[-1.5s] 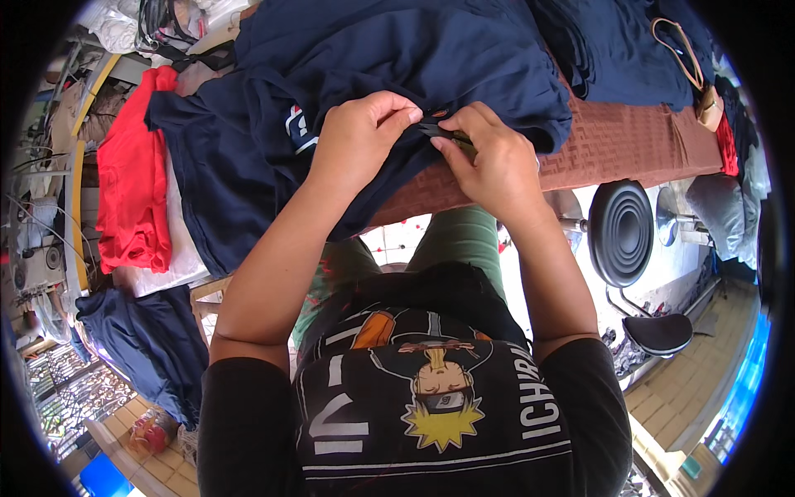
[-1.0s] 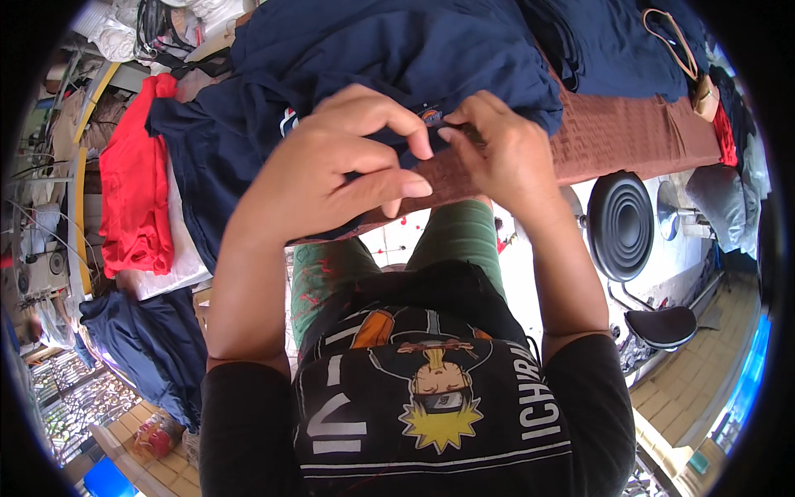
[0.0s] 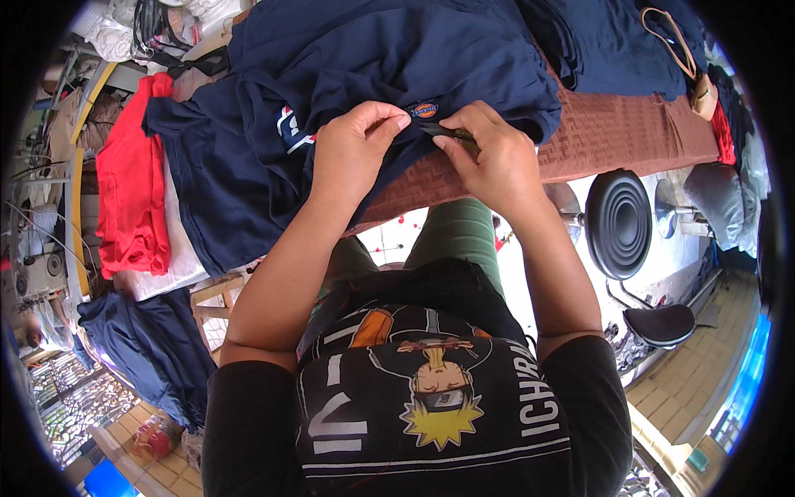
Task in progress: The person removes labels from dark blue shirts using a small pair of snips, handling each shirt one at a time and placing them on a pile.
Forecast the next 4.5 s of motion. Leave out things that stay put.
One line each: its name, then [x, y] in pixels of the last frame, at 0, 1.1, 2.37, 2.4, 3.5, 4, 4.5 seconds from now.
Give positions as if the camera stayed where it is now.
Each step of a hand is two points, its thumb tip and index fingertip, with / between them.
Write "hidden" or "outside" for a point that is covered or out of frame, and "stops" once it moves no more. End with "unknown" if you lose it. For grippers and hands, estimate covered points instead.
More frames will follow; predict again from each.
navy T-shirt with colorful logo: [342, 92] [339, 86] [336, 122] [337, 121] [340, 112] stops
small yellow-handled thread snips: [450, 132] [572, 130] [501, 150] [487, 150] [473, 125] [471, 127] [463, 138]
left hand: [400, 122]/[398, 118] [373, 143]/[386, 122] [420, 185]/[429, 152] [425, 187]/[432, 148] [381, 168]/[405, 128] [414, 159]/[418, 137] [405, 147]/[408, 142]
right hand: [442, 139]/[455, 130] [545, 135]/[554, 110] [481, 142]/[472, 121] [471, 147]/[459, 126] [435, 127]/[439, 141] [435, 130]/[443, 152] [444, 153]/[453, 129]

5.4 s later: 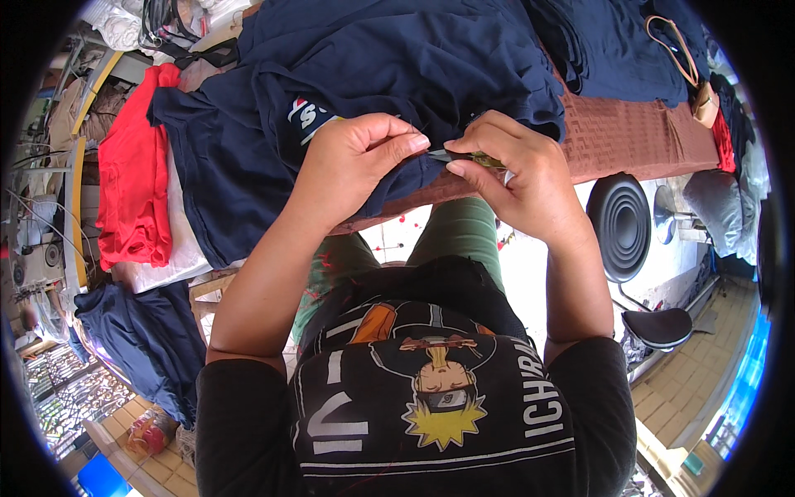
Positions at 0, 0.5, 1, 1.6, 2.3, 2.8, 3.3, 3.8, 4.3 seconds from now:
navy T-shirt with colorful logo: [350, 102] [352, 102] [357, 111] [357, 97] [354, 104] [357, 96] [357, 101] [362, 89] [362, 95]
small yellow-handled thread snips: [470, 158] [466, 160] [511, 166] [491, 162] [485, 151] [499, 145] stops
left hand: [417, 143]/[415, 143] [424, 149]/[422, 148] [369, 224]/[363, 221] [373, 133]/[360, 104] [424, 165]/[429, 143] [382, 203]/[369, 209] [436, 192]/[422, 165] [383, 149]/[382, 135] [431, 177]/[436, 142]
right hand: [458, 167]/[465, 150] [454, 170]/[464, 154] [491, 176]/[501, 153] [451, 167]/[455, 185] [461, 146]/[446, 172] [475, 129]/[468, 162] [475, 127]/[466, 164] [473, 131]/[466, 161] [470, 135]/[463, 166]

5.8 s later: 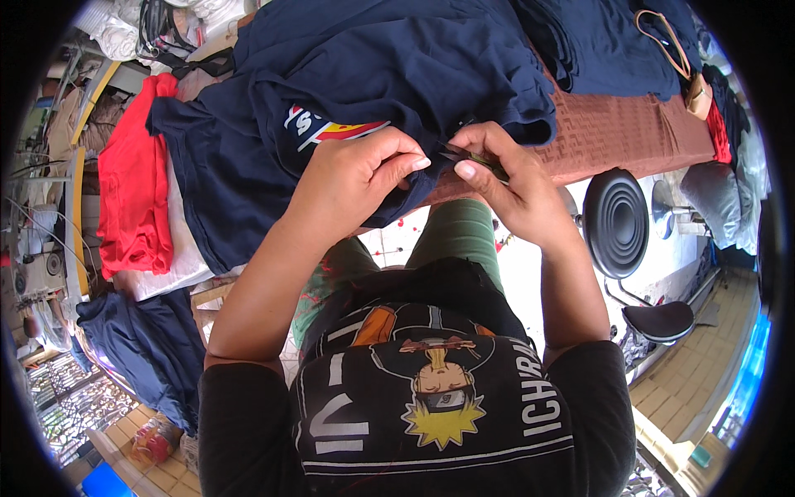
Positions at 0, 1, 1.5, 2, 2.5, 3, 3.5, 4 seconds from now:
small yellow-handled thread snips: [475, 159] [460, 179] [464, 180] [482, 181] [470, 190] [468, 202] [480, 175] [477, 178]
left hand: [417, 162]/[414, 155] [419, 163]/[417, 155] [420, 164]/[418, 156] [368, 271]/[364, 245] [415, 191]/[411, 170] [410, 174]/[416, 168] stops
right hand: [453, 169]/[459, 150] [446, 189]/[454, 171] [444, 193]/[452, 175] [450, 179]/[455, 157] [447, 190]/[445, 165] [452, 189]/[448, 176] [462, 185]/[464, 168] [462, 187]/[465, 173]

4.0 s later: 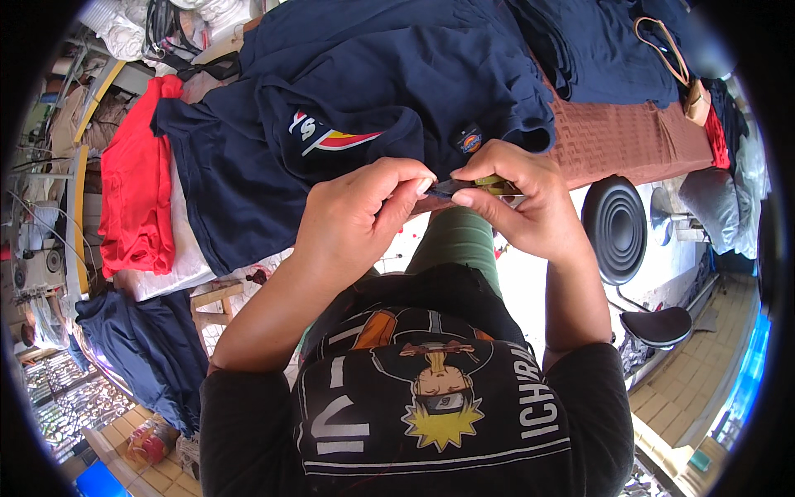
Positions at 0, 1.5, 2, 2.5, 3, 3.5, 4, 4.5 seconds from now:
navy T-shirt with colorful logo: [353, 116] [352, 116] [350, 115] [353, 111] [349, 115] [355, 99] [352, 110] [352, 107]
small yellow-handled thread snips: [477, 185] [497, 176] [503, 172] [504, 167] [505, 165] [522, 165] [516, 169] [487, 184]
left hand: [413, 182]/[417, 173] [374, 240]/[376, 215] [413, 194]/[406, 193] [409, 209]/[415, 161] [411, 188]/[410, 175] [333, 136]/[353, 128] [406, 160]/[418, 128] [409, 178]/[415, 120]
right hand: [462, 193]/[466, 180] [454, 176]/[466, 188] [464, 175]/[471, 172] [466, 166]/[471, 164] [468, 162]/[474, 158] [486, 153]/[487, 145] [475, 165]/[479, 152] [463, 193]/[476, 158]

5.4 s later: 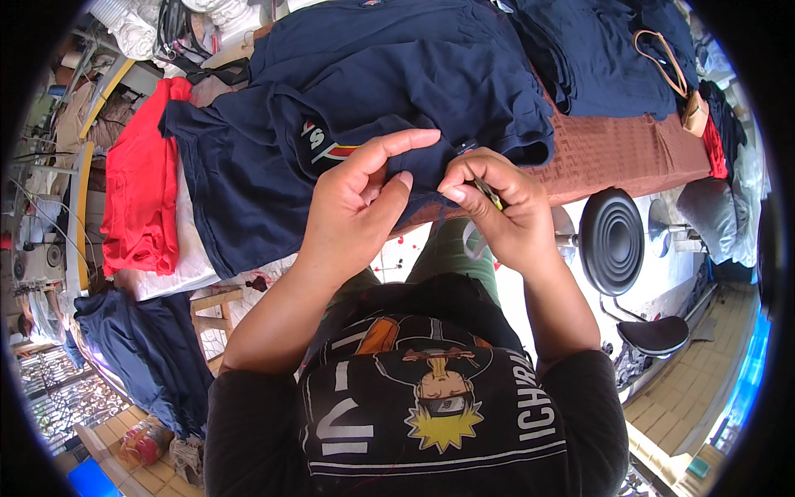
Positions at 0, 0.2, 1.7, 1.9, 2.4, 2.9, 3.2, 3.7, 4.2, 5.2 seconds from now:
navy T-shirt with colorful logo: [358, 122] [364, 123] [353, 126] [354, 125] [352, 111] [354, 124] [354, 124] [353, 140] [351, 135] [351, 132]
small yellow-handled thread snips: [488, 193] [476, 186] [458, 193] [462, 188] [476, 177] [471, 174] [469, 181] [490, 181] [471, 203] [476, 193]
left hand: [409, 182]/[430, 141] [420, 189]/[414, 144] [409, 173]/[409, 168] [409, 165]/[406, 165] [381, 181]/[397, 164] [414, 182]/[411, 179] [418, 170]/[418, 179] [406, 273]/[407, 241] [406, 194]/[408, 190] [417, 204]/[424, 169]
right hand: [447, 194]/[443, 183] [439, 187]/[438, 177] [446, 200]/[441, 180] [435, 190]/[440, 171] [444, 180]/[447, 188] [441, 179]/[444, 193] [445, 192]/[450, 169] [466, 193]/[471, 164] [433, 214]/[437, 206] [437, 195]/[451, 212]

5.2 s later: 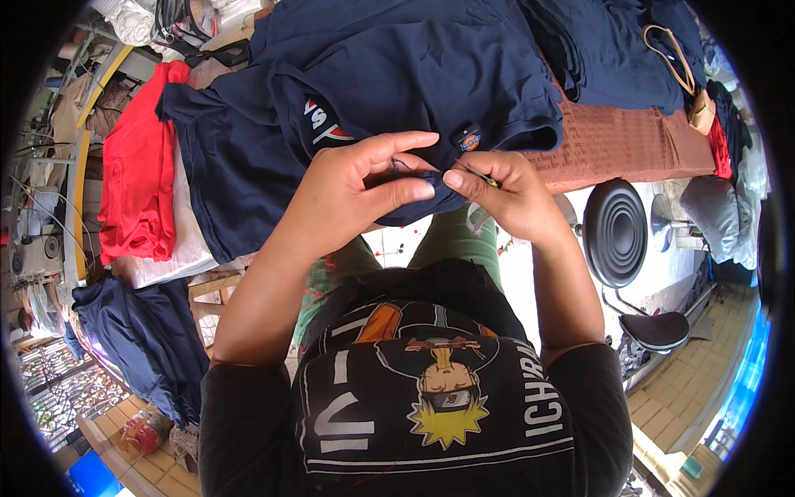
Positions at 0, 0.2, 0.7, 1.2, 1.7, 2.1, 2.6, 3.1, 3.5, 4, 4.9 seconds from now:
navy T-shirt with colorful logo: [355, 109] [355, 110] [355, 106] [355, 105] [355, 106] [351, 94] [352, 89] [356, 105] [356, 106] [359, 110] [364, 106]
small yellow-handled thread snips: [484, 176] [483, 173] [476, 157] [470, 175] [479, 174] [484, 180] [483, 179] [490, 163] [514, 147] [550, 120] [523, 175]
left hand: [424, 185]/[432, 150] [430, 193]/[441, 157] [418, 157]/[416, 158] [416, 154]/[415, 156] [419, 154]/[416, 159] [390, 151]/[404, 130] [410, 127]/[413, 133] [426, 180]/[434, 156] [432, 190]/[436, 164] [439, 204]/[435, 185] [443, 155]/[446, 156]
right hand: [444, 176]/[458, 195] [446, 173]/[458, 193] [453, 165]/[463, 150] [456, 182]/[460, 166] [446, 182]/[453, 161] [449, 187]/[457, 170] [443, 188]/[445, 164] [450, 165]/[451, 156] [481, 144]/[474, 139] [517, 103]/[501, 104] [493, 177]/[487, 160]

